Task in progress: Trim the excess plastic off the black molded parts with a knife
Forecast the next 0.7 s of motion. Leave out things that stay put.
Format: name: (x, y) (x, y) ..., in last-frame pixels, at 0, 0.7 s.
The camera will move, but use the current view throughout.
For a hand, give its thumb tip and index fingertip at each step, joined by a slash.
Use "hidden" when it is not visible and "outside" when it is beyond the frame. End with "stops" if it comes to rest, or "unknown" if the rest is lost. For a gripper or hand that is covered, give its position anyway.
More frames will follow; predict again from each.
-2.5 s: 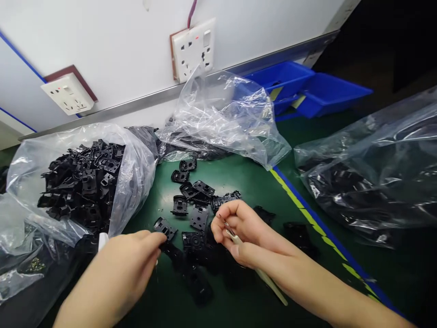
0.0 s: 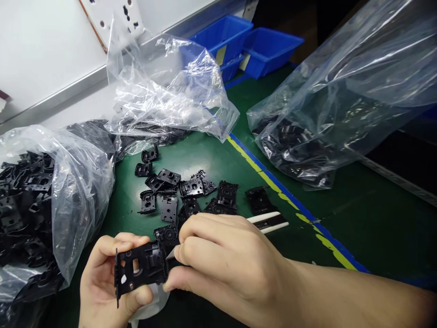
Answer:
metal trimming knife with pale handle: (231, 234) (197, 244)
white wiping cloth: (150, 304) outside
black molded plastic part: (141, 268) (148, 289)
left hand: (155, 273)/(128, 250) (149, 322)/(143, 257)
right hand: (170, 270)/(186, 268) outside/(176, 247)

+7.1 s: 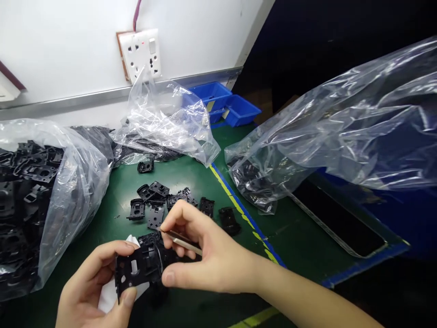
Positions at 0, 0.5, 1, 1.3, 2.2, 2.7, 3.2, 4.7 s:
metal trimming knife with pale handle: (186, 243) (195, 219) (212, 192) (208, 188) (187, 202) (188, 228) (209, 227) (188, 229)
white wiping cloth: (115, 292) (74, 261) (42, 237) (129, 214) (131, 258) (144, 276) (146, 288) outside
black molded plastic part: (145, 167) (145, 167) (145, 167) (146, 168) (131, 216) (136, 250) (143, 262) hidden
right hand: (167, 276)/(172, 233) (175, 260)/(180, 204) (194, 195)/(204, 181) (192, 187)/(203, 178) (175, 206)/(183, 197) (165, 259)/(176, 236) (159, 270)/(174, 254) (163, 225)/(173, 220)

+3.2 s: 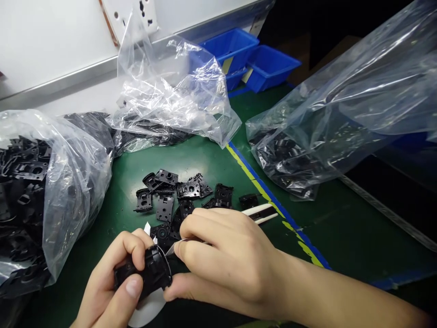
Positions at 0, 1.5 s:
metal trimming knife with pale handle: (225, 228) (198, 233)
white wiping cloth: (147, 308) outside
right hand: (162, 288)/(182, 259) (165, 227)/(179, 220)

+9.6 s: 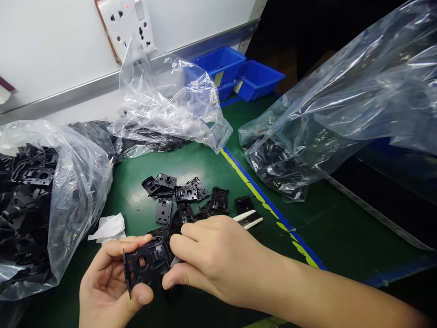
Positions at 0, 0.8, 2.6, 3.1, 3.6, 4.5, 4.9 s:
metal trimming knife with pale handle: (222, 234) (208, 232) (207, 285) (209, 287) (176, 309) (173, 249) (180, 272)
right hand: (159, 283)/(187, 255) (168, 218)/(186, 214) outside outside outside (146, 259)/(161, 241) (149, 262)/(155, 266)

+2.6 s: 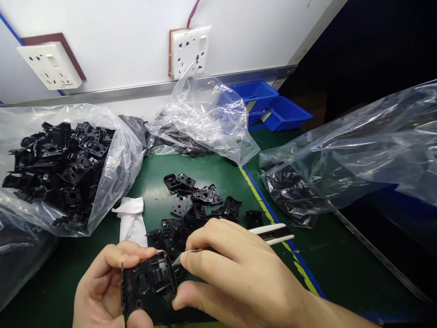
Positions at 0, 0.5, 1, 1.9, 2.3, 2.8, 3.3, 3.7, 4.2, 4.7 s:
metal trimming knife with pale handle: (236, 242) (238, 243) (211, 253) (208, 218) (215, 231) (220, 232) (241, 203) (240, 206) (217, 227) (217, 241)
black molded plastic part: hidden hidden hidden (62, 259) (70, 230) (20, 134) hidden hidden hidden hidden
black molded plastic part: (185, 180) (185, 180) (185, 180) (185, 180) (185, 180) (185, 180) (185, 180) (165, 195) (128, 240) (126, 279)
right hand: (175, 288)/(187, 273) (178, 283)/(186, 274) (177, 302)/(201, 267) (184, 221)/(198, 212) (189, 222)/(194, 225) (196, 226)/(198, 233) (211, 201)/(224, 199) (213, 204)/(223, 203) (194, 230)/(200, 227) (168, 280)/(180, 261)

